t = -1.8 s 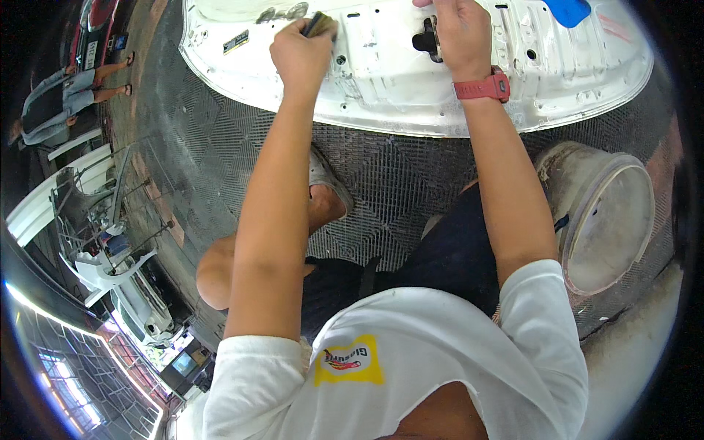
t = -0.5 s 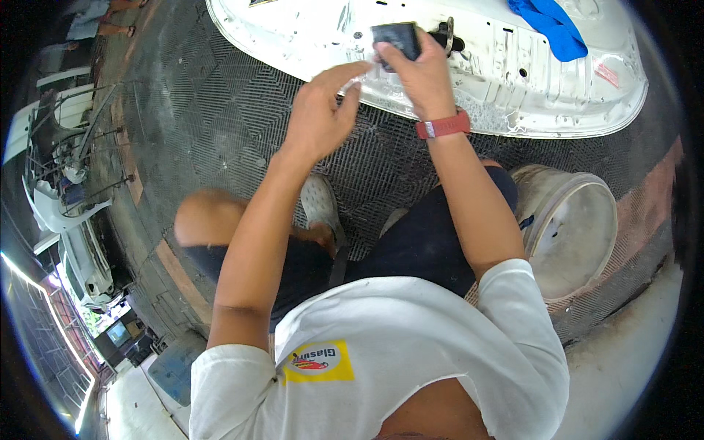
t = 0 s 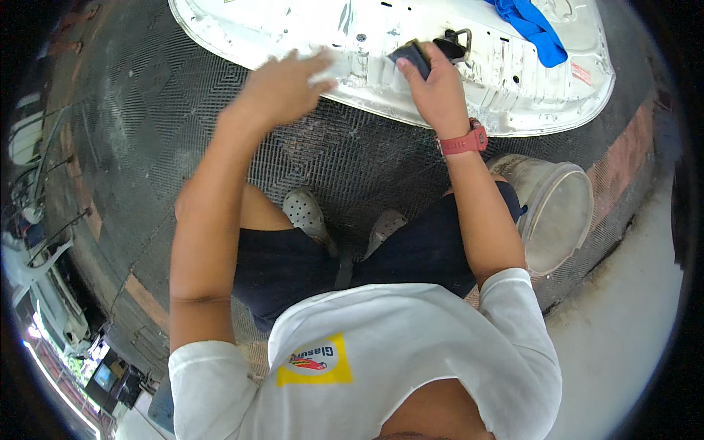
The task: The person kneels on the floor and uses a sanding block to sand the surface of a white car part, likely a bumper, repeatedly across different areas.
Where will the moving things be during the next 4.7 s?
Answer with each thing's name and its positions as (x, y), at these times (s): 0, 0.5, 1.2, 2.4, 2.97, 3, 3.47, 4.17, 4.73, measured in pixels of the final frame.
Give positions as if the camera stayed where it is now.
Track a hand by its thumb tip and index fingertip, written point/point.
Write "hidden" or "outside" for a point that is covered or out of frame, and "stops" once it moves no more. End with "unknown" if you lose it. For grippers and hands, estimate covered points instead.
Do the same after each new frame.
dark sandpaper-wrapped sanding block: (410, 58) (372, 42) (399, 36) (366, 48) (346, 20) (346, 21) (383, 36) (368, 70) (416, 15)
left hand: (334, 81)/(330, 55) (301, 49)/(272, 15) (321, 53)/(288, 23) (336, 32)/(336, 21) (339, 9)/(338, 13) (337, 7)/(339, 13) (280, 27)/(266, 17) (292, 40)/(276, 16) (289, 37)/(264, 14)
right hand: (400, 62)/(409, 56) (372, 47)/(366, 34) (397, 39)/(396, 30) (371, 42)/(370, 38) (354, 22)/(360, 9) (352, 22)/(359, 9) (389, 36)/(378, 30) (385, 69)/(371, 70) (420, 18)/(417, 18)

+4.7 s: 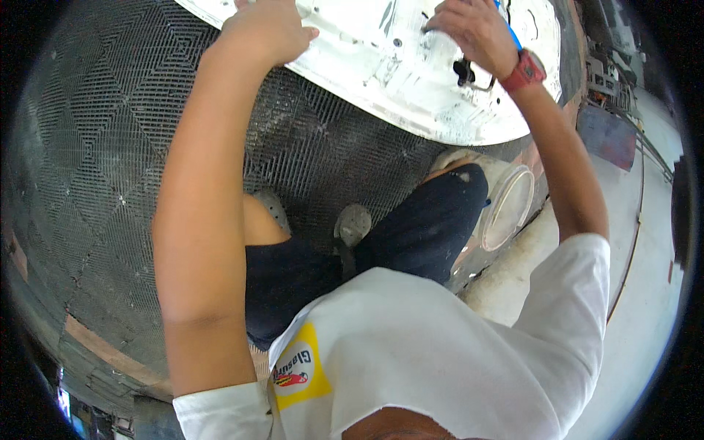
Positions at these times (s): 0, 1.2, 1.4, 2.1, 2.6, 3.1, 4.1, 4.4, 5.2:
dark sandpaper-wrapped sanding block: (432, 27) (393, 57) (394, 54) (400, 58) (379, 71) (372, 79) hidden hidden (532, 170)
left hand: (306, 16)/outside (293, 22)/outside (292, 26)/outside (297, 21)/outside (299, 24)/outside (291, 28)/outside (360, 52)/outside (351, 70)/outside (352, 50)/outside
right hand: (437, 32)/(432, 30) (388, 46)/(396, 52) (386, 48)/(397, 52) (397, 60)/(391, 51) (393, 66)/(381, 61) (389, 72)/(378, 68) (463, 193)/(462, 191) (440, 188)/(442, 188) (535, 159)/(531, 153)

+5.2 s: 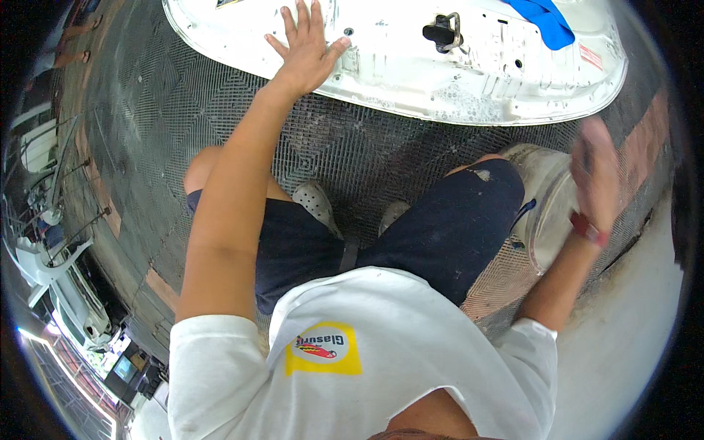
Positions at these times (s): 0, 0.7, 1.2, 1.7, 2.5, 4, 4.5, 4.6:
dark sandpaper-wrapped sanding block: (586, 157) (311, 91) (338, 59) (334, 43) (322, 41) (346, 14) (340, 53) (347, 63)
left hand: (347, 50)/(308, 6) (316, 75)/(309, 63) (347, 52)/(336, 50) (346, 41)/(338, 40) (332, 38)/(320, 37) (345, 9)/(329, 10) (350, 50)/(338, 50) (351, 59)/(342, 57)
right hand: (587, 141)/(583, 134) (347, 87)/(342, 65) (431, 16)/outside (429, 9)/outside (426, 21)/(429, 6) (428, 7)/(428, 1) (434, 22)/(437, 3) (436, 23)/(441, 7)

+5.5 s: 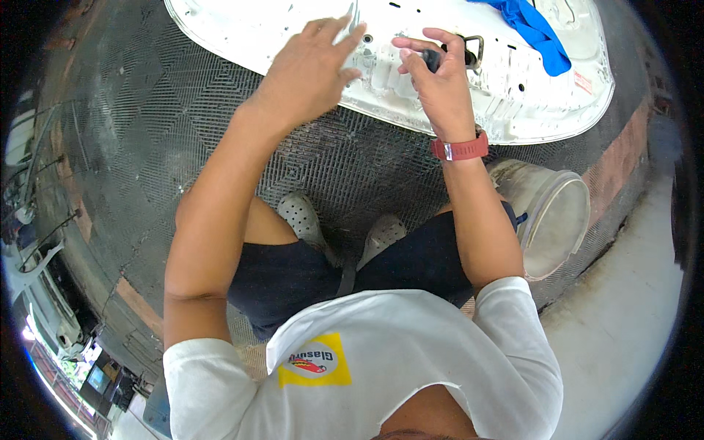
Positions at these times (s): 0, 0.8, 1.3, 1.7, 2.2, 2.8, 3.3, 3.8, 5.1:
dark sandpaper-wrapped sanding block: (430, 59) (391, 63) (382, 61) (379, 44) (385, 55) (380, 68) (368, 54) (419, 58) (390, 72)
left hand: (356, 69)/(368, 27) (328, 65)/(328, 10) unknown
right hand: (403, 52)/(422, 32) (391, 49)/(399, 50) (386, 49)/(394, 51) (381, 42)/(387, 43) (384, 43)/(394, 45) (376, 62)/(384, 60) (364, 50)/(369, 48) (409, 56)/(406, 52) (378, 70)/(383, 61)

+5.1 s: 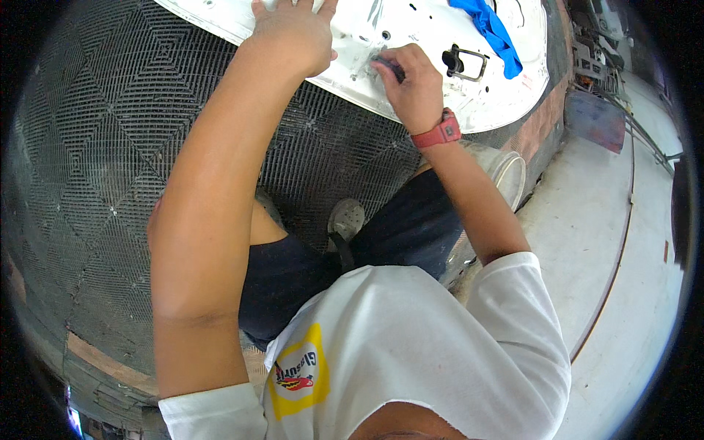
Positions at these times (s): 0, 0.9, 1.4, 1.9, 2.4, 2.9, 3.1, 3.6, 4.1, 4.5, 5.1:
dark sandpaper-wrapped sanding block: (389, 68) (368, 73) (387, 63) (386, 63) (388, 40) (390, 13) (379, 31) (384, 48) (384, 63) (410, 50) (406, 68)
left hand: (321, 27)/outside (320, 38)/outside (324, 45)/outside (325, 45)/outside (312, 47)/outside (321, 52)/outside stops
right hand: (377, 65)/(384, 56) (365, 75)/(370, 70) (377, 62)/(392, 63) (376, 62)/(388, 64) (379, 44)/(388, 52) (383, 10)/(396, 24) (379, 14)/(393, 28) (384, 37)/(394, 44) (377, 60)/(387, 64) (397, 51)/(407, 41) (394, 61)/(404, 53)

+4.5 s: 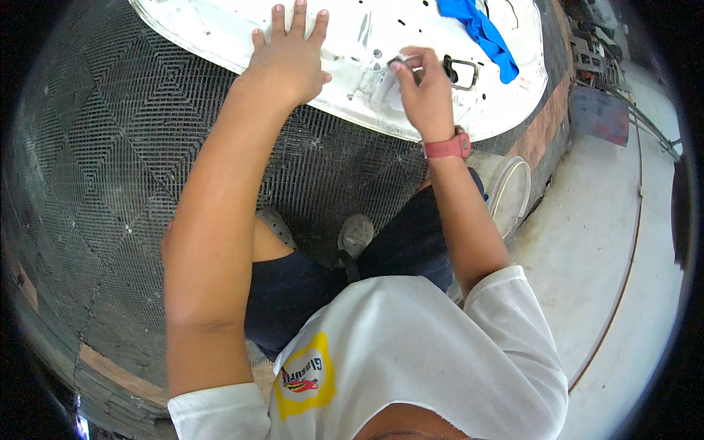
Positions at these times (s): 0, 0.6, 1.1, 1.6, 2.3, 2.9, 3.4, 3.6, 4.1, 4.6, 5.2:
dark sandpaper-wrapped sanding block: (404, 66) (401, 84) (382, 89) (369, 93) (392, 61) (393, 64) (389, 77) (375, 49) (384, 17) (414, 86) (386, 34)
right hand: (391, 68)/(400, 57) (389, 78)/(399, 69) (371, 88)/(386, 83) (369, 87)/(376, 78) (377, 56)/(394, 61) (375, 62)/(392, 64) (372, 69)/(387, 69) (358, 46)/(374, 47) (364, 17)/(382, 25) (418, 86)/(420, 71) (375, 31)/(383, 26)

